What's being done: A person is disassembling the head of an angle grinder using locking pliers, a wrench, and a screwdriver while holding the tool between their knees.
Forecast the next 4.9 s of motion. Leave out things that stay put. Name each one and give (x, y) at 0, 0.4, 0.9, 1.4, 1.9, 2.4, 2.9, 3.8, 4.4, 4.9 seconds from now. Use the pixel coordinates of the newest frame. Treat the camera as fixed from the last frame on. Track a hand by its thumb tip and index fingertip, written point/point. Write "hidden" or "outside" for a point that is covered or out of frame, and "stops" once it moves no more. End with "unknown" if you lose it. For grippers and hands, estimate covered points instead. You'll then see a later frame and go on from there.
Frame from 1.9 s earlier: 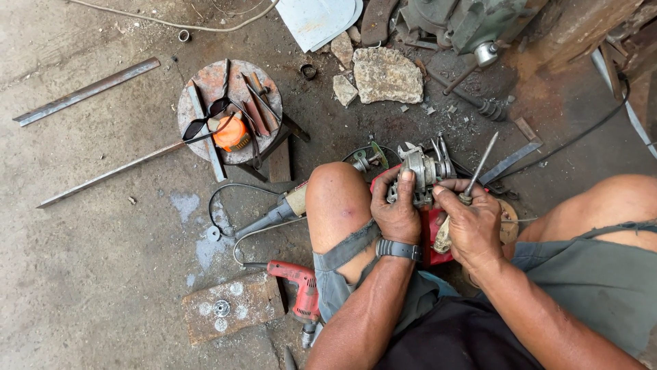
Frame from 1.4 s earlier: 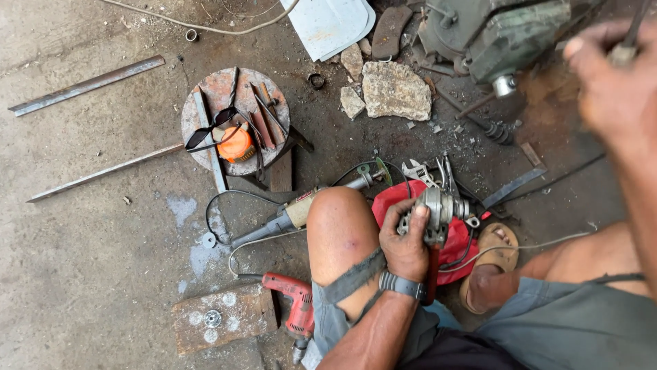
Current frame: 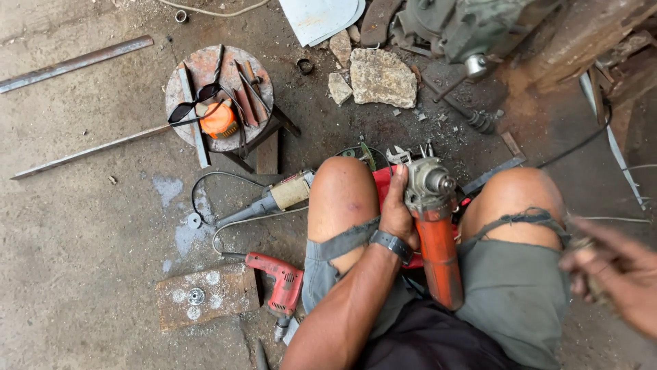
screwdriver with cream handle: (581, 250) (522, 257) (519, 248) (537, 234) (533, 230) (535, 233) (535, 243) (542, 244) (537, 232) (530, 241)
left hand: (399, 166)/(433, 170) (434, 177)/(437, 188) (436, 171)/(446, 177) (439, 175)/(444, 181) (441, 177)/(445, 184) (445, 183)/(446, 183) (448, 193)/(445, 187) (452, 200)/(444, 199) (448, 197)/(435, 201) (432, 187)/(437, 189)
right hand: (584, 250)/(576, 213) (532, 283)/(528, 254) (534, 284)/(529, 246) (559, 257)/(551, 229) (555, 253)/(547, 223) (559, 255)/(551, 224) (560, 269)/(548, 239) (560, 264)/(547, 233) (560, 253)/(541, 222) (564, 271)/(545, 238)

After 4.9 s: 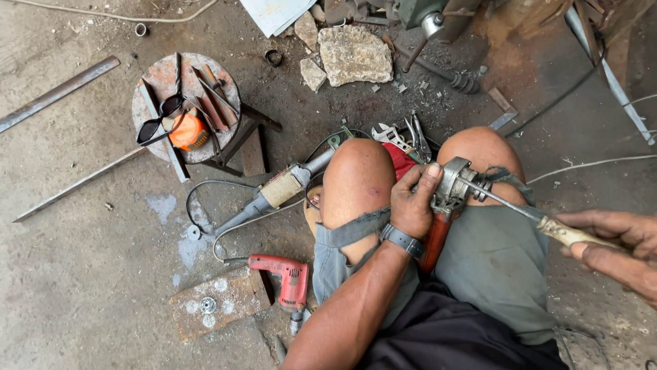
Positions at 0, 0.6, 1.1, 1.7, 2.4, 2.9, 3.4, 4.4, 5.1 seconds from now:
screwdriver with cream handle: (540, 222) (548, 236) (547, 236) (543, 243) (538, 249) (534, 250) (549, 253) (547, 230) (549, 233)
left hand: (436, 171)/(442, 173) (450, 177)/(451, 174) (452, 177)/(454, 174) (456, 184)/(455, 179) (456, 184)/(461, 179) (454, 183)/(461, 178) (461, 189)/(460, 182) (451, 178)/(454, 179) (455, 181)/(455, 181)
right hand: (576, 251)/(555, 219) (578, 250)/(553, 219) (569, 252)/(553, 223) (565, 261)/(551, 234) (560, 267)/(546, 241) (553, 273)/(542, 242) (568, 271)/(555, 240) (570, 251)/(574, 230) (570, 249)/(576, 238)

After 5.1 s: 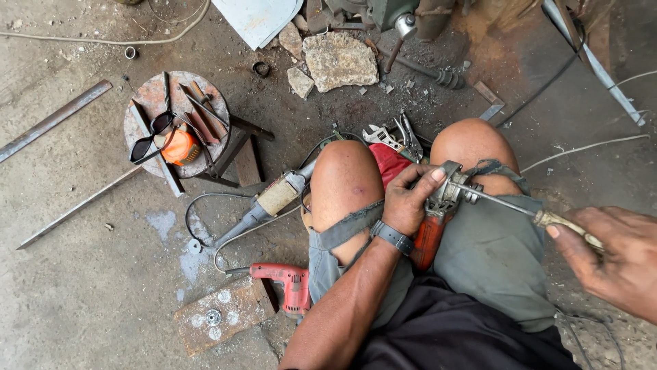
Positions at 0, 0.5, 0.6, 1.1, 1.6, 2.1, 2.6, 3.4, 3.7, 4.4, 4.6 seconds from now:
screwdriver with cream handle: (537, 216) (545, 228) (544, 231) (539, 232) (537, 231) (538, 230) (544, 238) (537, 221) (537, 234) (530, 240) (534, 245)
left hand: (441, 173)/(442, 173) (459, 201)/(450, 175) (459, 200)/(450, 175) (458, 199)/(449, 170) (460, 200)/(451, 169) (461, 201)/(452, 168) (466, 209)/(460, 167) (458, 196)/(447, 161) (461, 200)/(453, 162) (465, 208)/(459, 163) (467, 210)/(458, 162)
right hand: (558, 230)/(564, 219) (567, 249)/(564, 225) (565, 255)/(560, 227) (560, 254)/(555, 226) (559, 256)/(553, 226) (560, 252)/(555, 225) (558, 249)/(542, 226) (553, 233)/(547, 214) (570, 251)/(548, 231) (561, 249)/(538, 240) (563, 250)/(536, 248)

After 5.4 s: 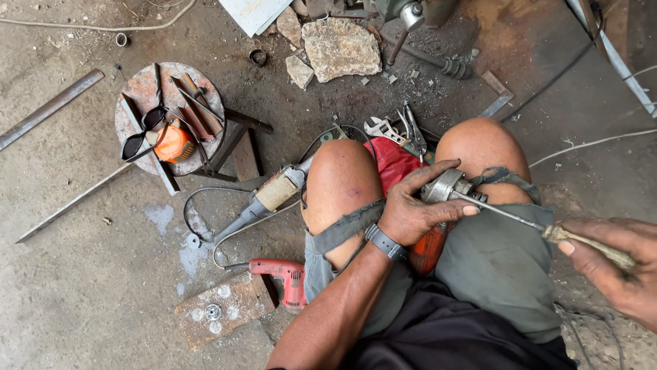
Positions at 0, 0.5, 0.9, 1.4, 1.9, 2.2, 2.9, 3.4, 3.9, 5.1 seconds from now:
screwdriver with cream handle: (546, 231) (533, 244) (516, 254) (523, 257) (514, 264) (511, 263) (509, 266) (507, 272) (516, 262) (517, 265)
left hand: (470, 211)/(458, 163) (467, 210)/(460, 165) (443, 166)/(443, 187) (455, 170)/(463, 182) (450, 163)/(457, 179) (449, 164)/(457, 179) (455, 169)/(450, 187) (455, 175)/(434, 195) (441, 171)/(447, 183) (457, 179)/(453, 187)
right hand: (567, 245)/(563, 222) (559, 251)/(546, 253) (544, 266)/(527, 259) (550, 282)/(535, 265) (540, 291)/(526, 270) (537, 291)/(522, 272) (537, 291)/(516, 277) (532, 288)/(502, 283) (538, 276)/(513, 275) (541, 275)/(510, 277)

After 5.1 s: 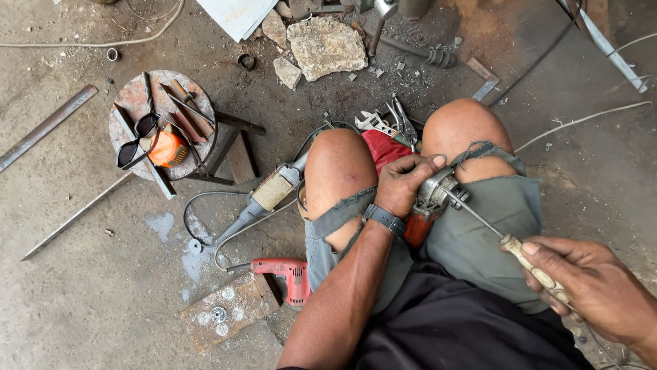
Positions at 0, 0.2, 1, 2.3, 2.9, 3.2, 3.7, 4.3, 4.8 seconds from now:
screwdriver with cream handle: (506, 241) (507, 236) (505, 226) (499, 239) (499, 238) (501, 235) (505, 234) (493, 229) (495, 231)
left hand: (442, 161)/(438, 169) (439, 159)/(430, 174) (432, 154)/(420, 175) (435, 156)/(418, 175) (435, 156)/(417, 176) (433, 155)/(415, 177) (439, 164)/(437, 166) (441, 160)/(440, 159) (440, 155)/(441, 162)
right hand: (529, 248)/(501, 253) (529, 246)/(508, 242) (525, 236)/(503, 239) (523, 244)/(505, 268) (521, 244)/(504, 260) (525, 239)/(505, 244) (527, 236)/(513, 254) (525, 269)/(501, 226) (527, 256)/(502, 228)

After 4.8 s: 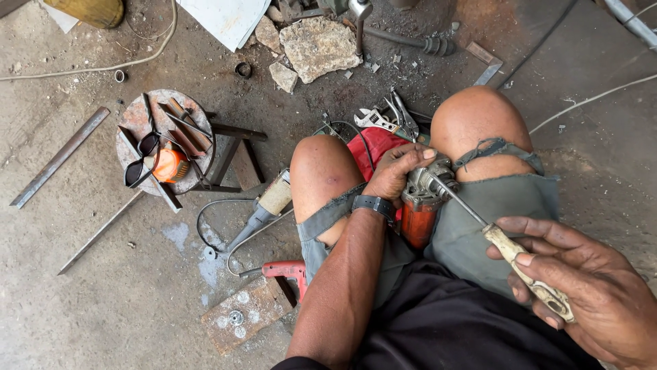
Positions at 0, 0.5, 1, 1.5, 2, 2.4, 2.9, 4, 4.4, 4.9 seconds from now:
screwdriver with cream handle: (489, 229) (484, 230) (486, 231) (488, 233) (494, 230) (494, 224) (495, 231) (502, 209) (508, 202) (507, 221)
left hand: (431, 153)/(434, 159) (432, 155)/(433, 156) (433, 156)/(435, 155) (435, 157)/(428, 168) (427, 158)/(419, 174) (428, 155)/(418, 170) (430, 157)/(412, 175) (419, 154)/(408, 175) (422, 156)/(414, 173) (426, 156)/(416, 174)
right hand: (521, 255)/(497, 226) (514, 261)/(494, 229) (523, 257)/(497, 231) (521, 255)/(497, 233) (526, 252)/(505, 230) (516, 246)/(502, 222) (519, 256)/(499, 225) (518, 222)/(504, 200) (529, 207)/(513, 189) (547, 241)/(524, 213)

